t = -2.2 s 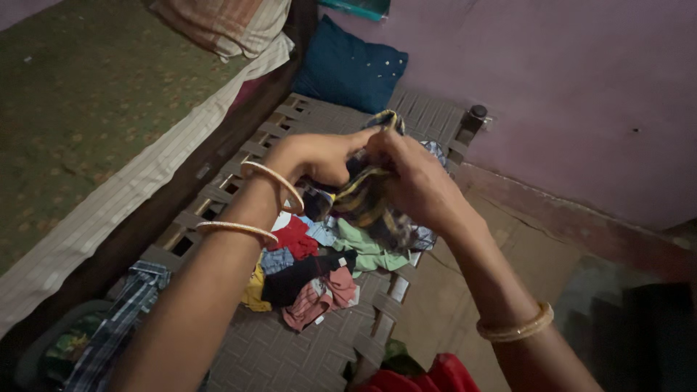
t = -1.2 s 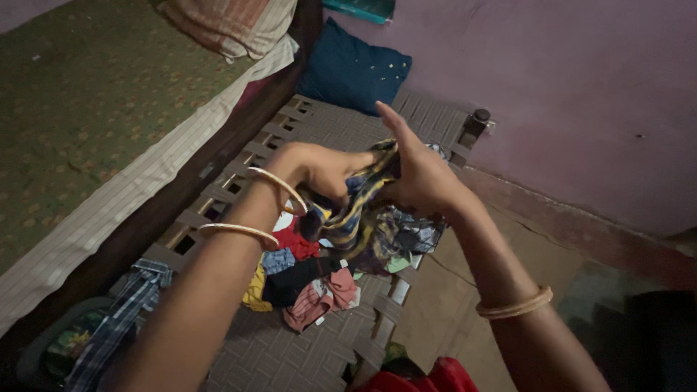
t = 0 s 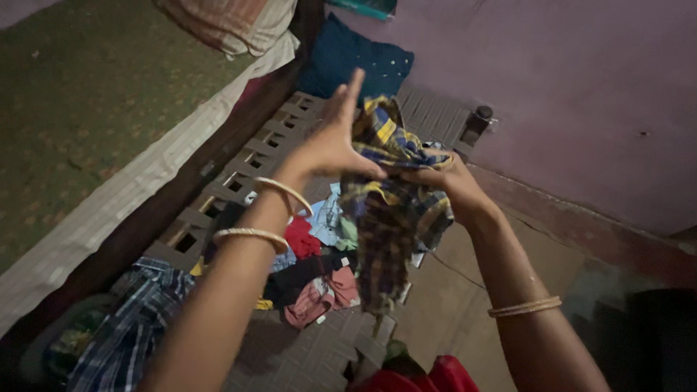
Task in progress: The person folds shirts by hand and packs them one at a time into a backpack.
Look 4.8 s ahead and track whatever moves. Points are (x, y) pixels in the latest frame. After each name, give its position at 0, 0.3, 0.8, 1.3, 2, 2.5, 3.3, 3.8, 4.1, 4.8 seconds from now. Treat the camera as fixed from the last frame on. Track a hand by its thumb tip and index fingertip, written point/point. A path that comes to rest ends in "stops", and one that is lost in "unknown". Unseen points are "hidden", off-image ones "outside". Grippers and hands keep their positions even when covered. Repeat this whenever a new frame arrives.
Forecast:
yellow and navy plaid shirt: (390, 191) (388, 193) (380, 196) (376, 189) (383, 158) (393, 131) (386, 82) (390, 112) (375, 120) (420, 152)
left hand: (383, 182)/(356, 68) (368, 183)/(382, 139) (380, 195)/(388, 126) (373, 185)/(388, 153) (390, 132)/(406, 84) (381, 93)/(390, 46) (369, 36)/(363, 2) (397, 41)/(408, 19) (349, 35)/(349, 11) (397, 169)/(431, 153)
right hand: (409, 177)/(402, 165) (407, 193)/(396, 160) (401, 185)/(398, 172) (412, 172)/(412, 154) (381, 203)/(377, 189) (418, 182)/(408, 178) (429, 221)/(429, 217) (381, 201)/(377, 189) (402, 193)/(392, 204) (484, 129)/(415, 127)

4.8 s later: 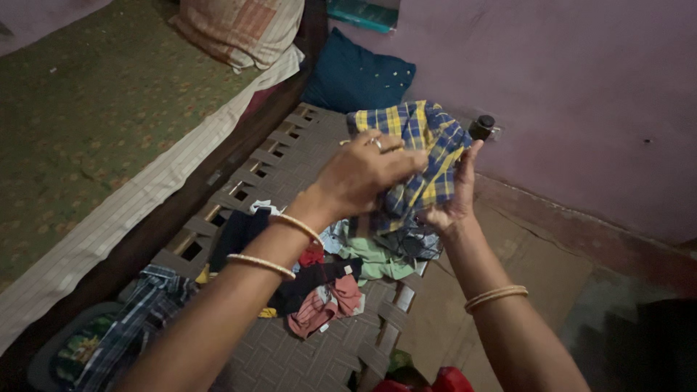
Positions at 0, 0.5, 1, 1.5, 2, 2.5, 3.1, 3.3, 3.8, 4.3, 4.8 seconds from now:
yellow and navy plaid shirt: (419, 158) (415, 131) (402, 136) (381, 169) (370, 182) (359, 181) (363, 198) (365, 191) (397, 172) (417, 147) (420, 155)
left hand: (396, 175)/(429, 158) (417, 158)/(399, 163) (382, 127)/(373, 126) (365, 179)/(370, 161) (342, 143)/(348, 143) (301, 101)/(302, 123) (384, 103)/(353, 135) (379, 92)/(354, 122) (398, 114)/(380, 108) (393, 146)/(385, 136) (391, 165)/(389, 158)
right hand: (482, 134)/(414, 133) (459, 138)/(413, 132) (421, 161)/(405, 143) (479, 154)/(406, 146) (409, 182)/(392, 171) (401, 190)/(386, 170) (386, 182)/(380, 156) (375, 187)/(375, 163) (411, 157)/(391, 158) (421, 150)/(409, 146) (424, 160)/(415, 157)

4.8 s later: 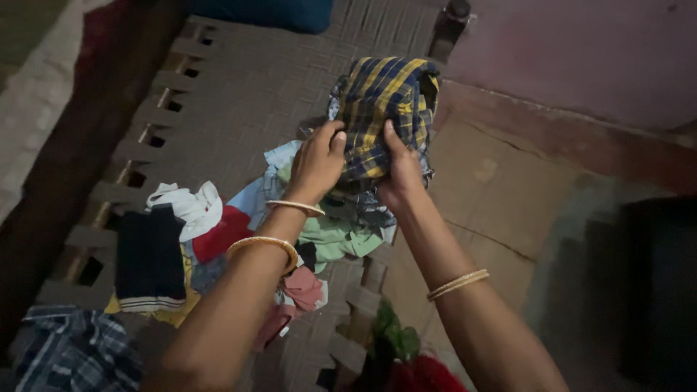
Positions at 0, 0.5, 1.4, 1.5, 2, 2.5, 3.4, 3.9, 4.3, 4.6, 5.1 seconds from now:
yellow and navy plaid shirt: (383, 114) (389, 124) (425, 122) (427, 124) (384, 138) (374, 171) (374, 162) (385, 178) (386, 172) (382, 169) (388, 163)
grey patterned backpack: (376, 185) (376, 185) (376, 134) (379, 134) (414, 134) (391, 142) (386, 137) (381, 139) (391, 145) (394, 144) (393, 137)
left hand: (343, 134)/(340, 122) (322, 157)/(319, 134) (371, 183)/(373, 170) (367, 185)/(370, 181) (362, 170)/(343, 127) (360, 180)/(347, 135) (364, 183)/(353, 136) (365, 190)/(358, 142) (369, 192)/(360, 143) (369, 197)/(360, 147) (365, 189)/(357, 142)
right hand: (389, 123)/(377, 117) (399, 133)/(396, 127) (424, 145)/(434, 133) (429, 146)/(440, 134) (382, 156)/(387, 147) (366, 163)/(364, 172) (375, 147)/(380, 134) (386, 171)/(383, 180) (393, 183)/(400, 142) (398, 174)/(406, 141) (369, 191)/(368, 167)

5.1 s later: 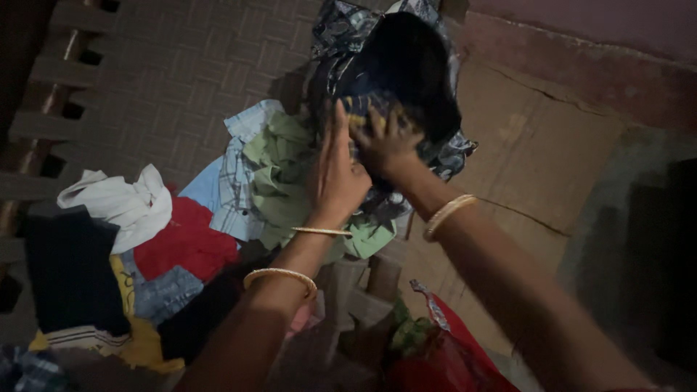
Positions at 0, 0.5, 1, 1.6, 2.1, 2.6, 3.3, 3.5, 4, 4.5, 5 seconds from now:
yellow and navy plaid shirt: (379, 118) (369, 139) (375, 136) (370, 129) hidden hidden hidden hidden hidden hidden hidden
light green shirt: (278, 158) (278, 158) (278, 158) (278, 158) (278, 158) (278, 158) (258, 130) (273, 140) (263, 115) (230, 40) (280, 49)
grey patterned backpack: (387, 93) (380, 95) (368, 100) (367, 93) (374, 99) (357, 97) (347, 96) stops
left hand: (351, 163)/(333, 97) (355, 165)/(333, 104) (355, 155)/(332, 94) (351, 161)/(337, 102) (358, 145)/(340, 97) (297, 164)/(280, 127) (282, 137)/(273, 145) (276, 150)/(279, 145) (285, 65)/(279, 56) outside (238, 50)/(251, 60)
right hand: (357, 158)/(353, 126) (369, 192)/(342, 168) (369, 183)/(349, 160) (364, 168)/(349, 148) (368, 124)/(368, 120) (352, 66)/(355, 47) (318, 84)/(316, 75) (318, 87)/(315, 79) (287, 113)/(285, 65) (290, 45)/(272, 34) outside

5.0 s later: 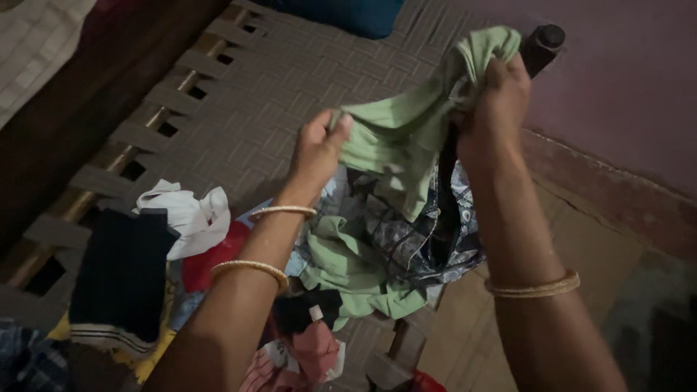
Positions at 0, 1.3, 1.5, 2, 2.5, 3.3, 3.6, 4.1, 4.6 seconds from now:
light green shirt: (414, 131) (389, 141) (409, 96) (429, 49) (384, 85) (422, 155) (425, 165) (392, 217) (385, 202)
left hand: (357, 121)/(358, 129) outside/(395, 51) outside/(404, 9) outside outside (441, 51)/(425, 42) (438, 70)/(422, 66) (400, 65)/(406, 100) (400, 119)/(398, 115)
right hand: (488, 57)/(480, 47) (391, 162)/(388, 130) (413, 156)/(462, 125) (364, 209)/(396, 149) (371, 151)/(367, 135) (463, 11)/(432, 41) (479, 23)/(460, 44) (446, 56)/(414, 68) (434, 103)/(427, 103)

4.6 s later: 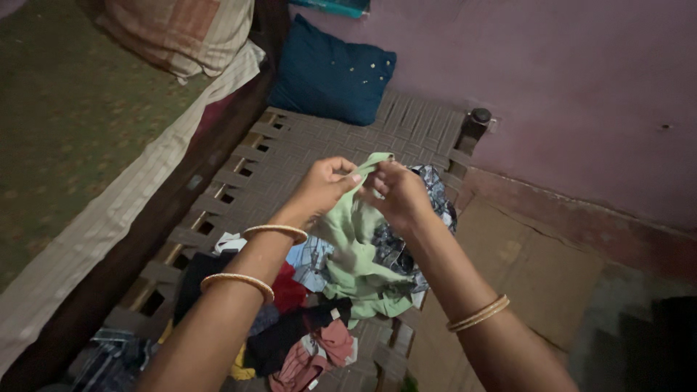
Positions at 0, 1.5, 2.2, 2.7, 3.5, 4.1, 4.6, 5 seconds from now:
light green shirt: (354, 218) (345, 228) (353, 221) (380, 182) (368, 196) (370, 208) (337, 171) (288, 138)
left hand: (360, 180)/(359, 177) (344, 171)/(343, 176) (379, 158)/(393, 174) (328, 166)/(334, 154) (339, 177)/(348, 196) (361, 204)/(362, 204) (297, 140)/(298, 127) (228, 129)/(228, 128)
right hand: (379, 169)/(375, 170) (393, 172)/(407, 174) (348, 173)/(337, 179) (349, 132)/(359, 128) (372, 93)/(356, 95) (336, 153)/(326, 151) (312, 167)/(308, 157) (385, 123)/(367, 107)

